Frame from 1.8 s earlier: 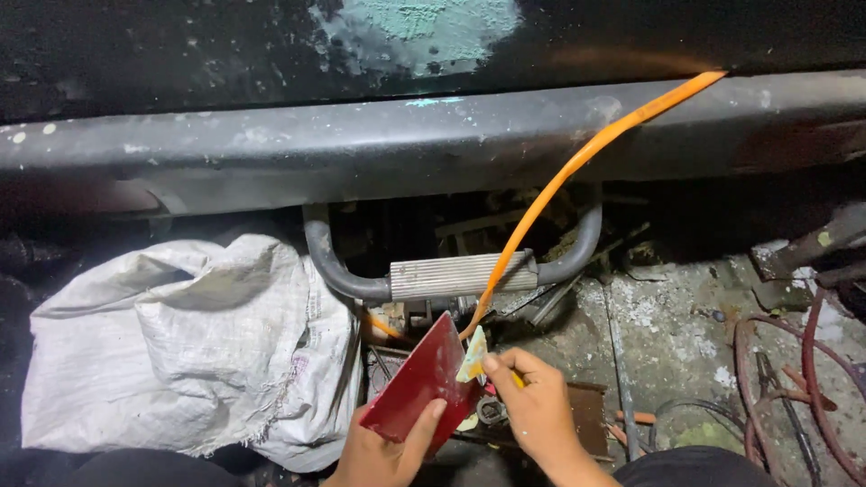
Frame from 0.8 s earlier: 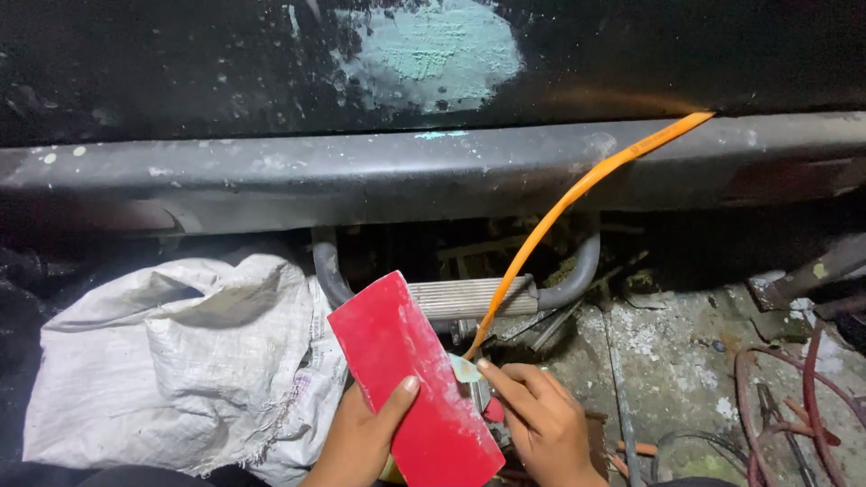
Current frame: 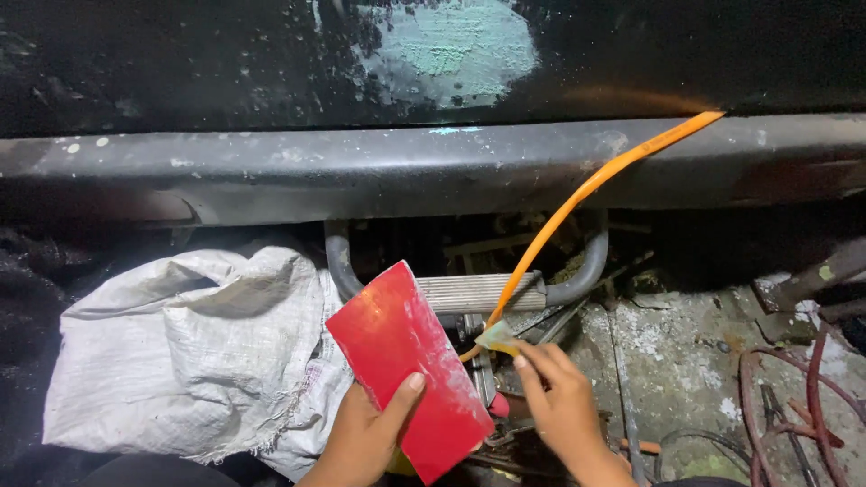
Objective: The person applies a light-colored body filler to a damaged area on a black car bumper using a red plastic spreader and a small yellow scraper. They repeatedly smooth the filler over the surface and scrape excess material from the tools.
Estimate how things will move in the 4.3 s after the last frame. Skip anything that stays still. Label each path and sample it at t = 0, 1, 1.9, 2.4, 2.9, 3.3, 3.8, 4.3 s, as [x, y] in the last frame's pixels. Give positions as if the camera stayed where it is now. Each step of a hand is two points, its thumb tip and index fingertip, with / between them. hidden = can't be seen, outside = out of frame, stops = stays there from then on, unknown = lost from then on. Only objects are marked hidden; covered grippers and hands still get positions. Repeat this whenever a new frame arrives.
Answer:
red plastic spreader: [410, 369] [449, 391] [370, 276] [360, 215] [357, 204] [365, 196] [359, 203] [382, 176]
small yellow scraper: [503, 344] [482, 381] [471, 346] [432, 90] [500, 103] [478, 85] [500, 118] [503, 93]
left hand: [417, 377]/[425, 381] [441, 417]/[454, 367] [373, 275]/[379, 288] [353, 206]/[371, 219] [352, 193]/[369, 208] [366, 188]/[383, 210] [357, 192]/[372, 214] [387, 172]/[401, 199]
right hand: [520, 364]/[516, 339] [487, 388]/[484, 373] [482, 362]/[472, 346] [467, 132]/[440, 88] [520, 157]/[499, 103] [516, 117]/[476, 79] [546, 155]/[498, 114] [547, 124]/[502, 84]

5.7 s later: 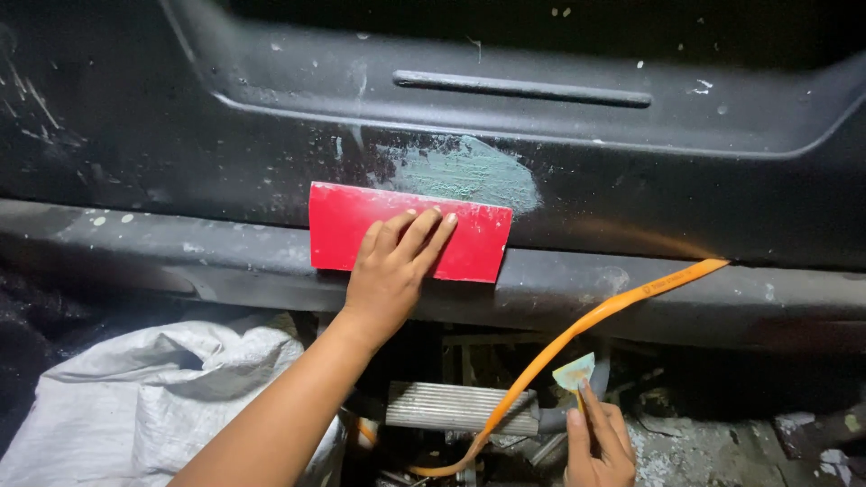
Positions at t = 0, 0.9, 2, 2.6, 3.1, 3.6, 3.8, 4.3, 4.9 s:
red plastic spreader: [410, 234] [346, 409] [355, 462] outside outside [326, 429] [358, 458] [396, 483] outside
small yellow scraper: [578, 380] [478, 463] [436, 478] [443, 459] [444, 466] [466, 474] [440, 482] [448, 483] [455, 484]
left hand: [419, 253]/[449, 219] [343, 413]/[363, 400] [368, 485]/[389, 475] outside outside/[396, 477] [338, 450]/[349, 452] [368, 480]/outside outside outside
right hand: [573, 411]/[583, 385] [487, 477]/outside outside/[443, 485] [449, 480]/[454, 470] outside/[452, 459] outside/[469, 471] outside outside outside

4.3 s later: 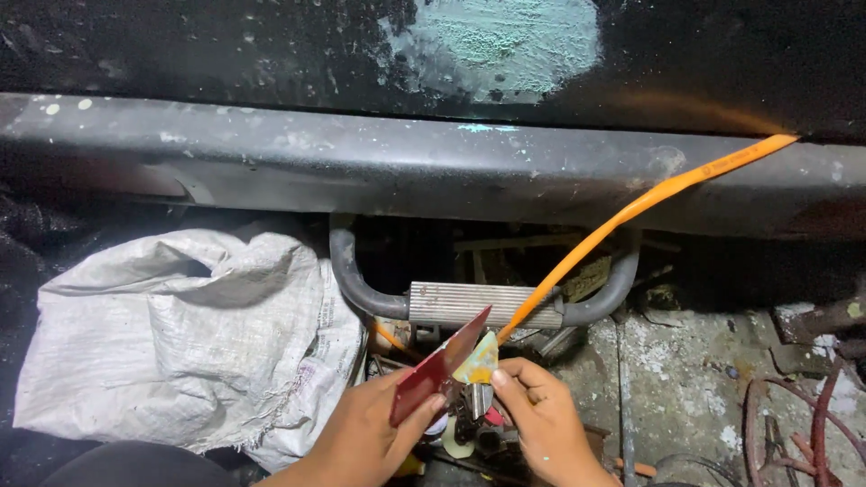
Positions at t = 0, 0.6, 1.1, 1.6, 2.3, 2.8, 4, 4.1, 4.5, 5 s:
red plastic spreader: [438, 368] [445, 381] [448, 383] [431, 383] [393, 244] [400, 236] [390, 234] [387, 235] [385, 229] [379, 230]
small yellow scraper: [483, 368] [491, 368] [500, 361] [540, 313] [576, 44] [561, 75] [502, 65] [513, 64] [512, 96] [531, 106]
left hand: [441, 403]/[445, 385] [447, 413]/[447, 410] [448, 420]/[456, 409] [435, 394]/[437, 400] [403, 245]/[410, 266] [410, 242]/[418, 267] [399, 239]/[402, 268] [397, 238]/[399, 268] [395, 232]/[398, 260] [390, 234]/[390, 269]
right hand: [497, 374]/[483, 382] [505, 374]/[488, 378] [517, 366]/[500, 379] [552, 323]/[533, 337] [587, 109]/[578, 46] [563, 138]/[565, 78] [538, 122]/[504, 67] [556, 116]/[514, 60] [536, 160]/[514, 98] [564, 177]/[534, 107]

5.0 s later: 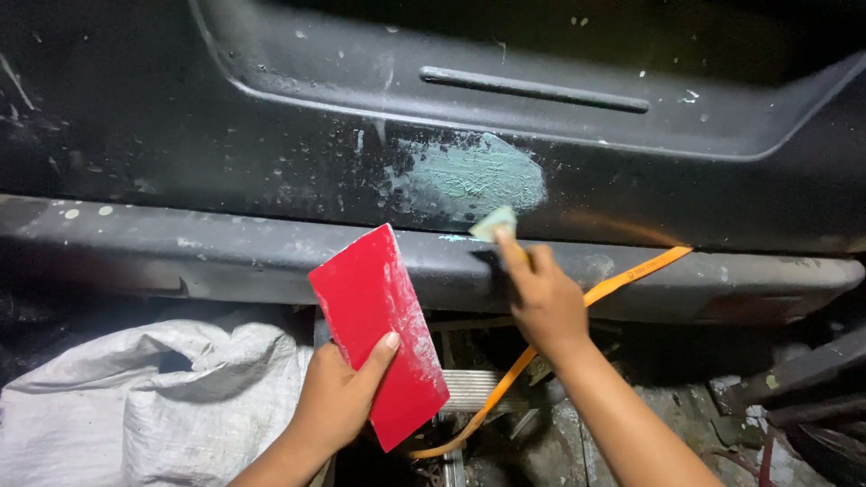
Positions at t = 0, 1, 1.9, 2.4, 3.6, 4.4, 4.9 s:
red plastic spreader: [380, 335] [383, 332] [433, 423] [438, 426] [455, 432] [453, 386] [372, 325]
small yellow scraper: [501, 231] [551, 243] [470, 422] [474, 420] [523, 405] [500, 380] [520, 225]
left hand: [390, 340]/[388, 371] [393, 338]/[388, 368] [440, 436]/[424, 462] [448, 429]/[455, 422] [456, 455]/[451, 472] [419, 432]/[441, 388] [377, 327]/[371, 370]
right hand: [528, 286]/[504, 234] [556, 289]/[552, 244] [485, 432]/[478, 434] [484, 445]/[480, 413] [535, 422]/[535, 403] [515, 400]/[504, 384] [534, 239]/[535, 240]

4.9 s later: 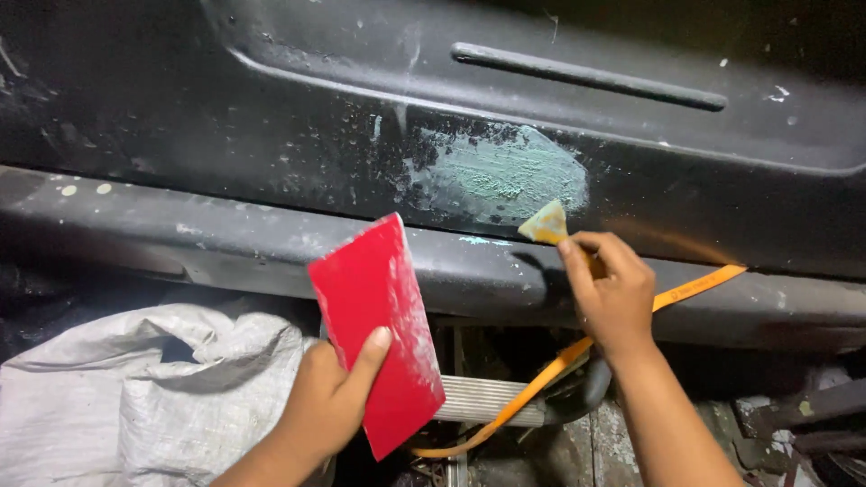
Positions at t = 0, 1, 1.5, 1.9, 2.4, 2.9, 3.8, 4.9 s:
red plastic spreader: [377, 333] [376, 292] [365, 290] [357, 299] [360, 301] [355, 306] [423, 399] [431, 415]
small yellow scraper: [551, 230] [537, 199] [515, 202] [535, 243] [525, 204] [507, 200] [493, 405] [477, 434]
left hand: [383, 337]/[374, 383] [373, 282]/[392, 297] [358, 280]/[377, 299] [354, 292]/[373, 319] [362, 302]/[363, 348] [357, 305]/[358, 351] [422, 387]/[436, 384] [430, 406]/[444, 401]
right hand: [566, 247]/[566, 247] [545, 214]/[549, 218] [521, 223]/[513, 229] [540, 267]/[537, 267] [528, 222]/[526, 233] [505, 213]/[495, 227] [503, 429]/[504, 394] [487, 438]/[484, 455]

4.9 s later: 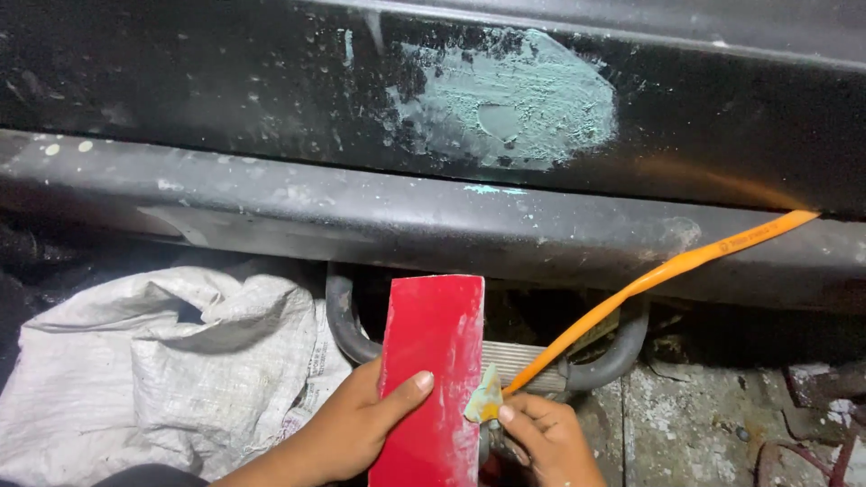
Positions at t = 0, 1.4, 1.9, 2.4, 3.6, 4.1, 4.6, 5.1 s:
red plastic spreader: [430, 386] [414, 367] [442, 441] [366, 430] [373, 381] [389, 416] [325, 389] [361, 444]
small yellow scraper: [489, 403] [462, 418] [499, 441] [453, 469] [438, 482] [488, 408] [396, 433] [407, 441]
left hand: [427, 377]/[447, 370] [401, 393]/[393, 399] outside/[433, 428] [367, 462]/[376, 472] [369, 416]/[365, 425] [365, 451]/[384, 428] [328, 409]/[334, 410] [356, 467]/[349, 468]
right hand: [500, 409]/[496, 425] [482, 439]/[465, 422] [516, 467]/[497, 437] outside/[457, 472] [442, 482]/[431, 459] [503, 436]/[490, 412] [419, 470]/[403, 436] [430, 460]/[417, 446]

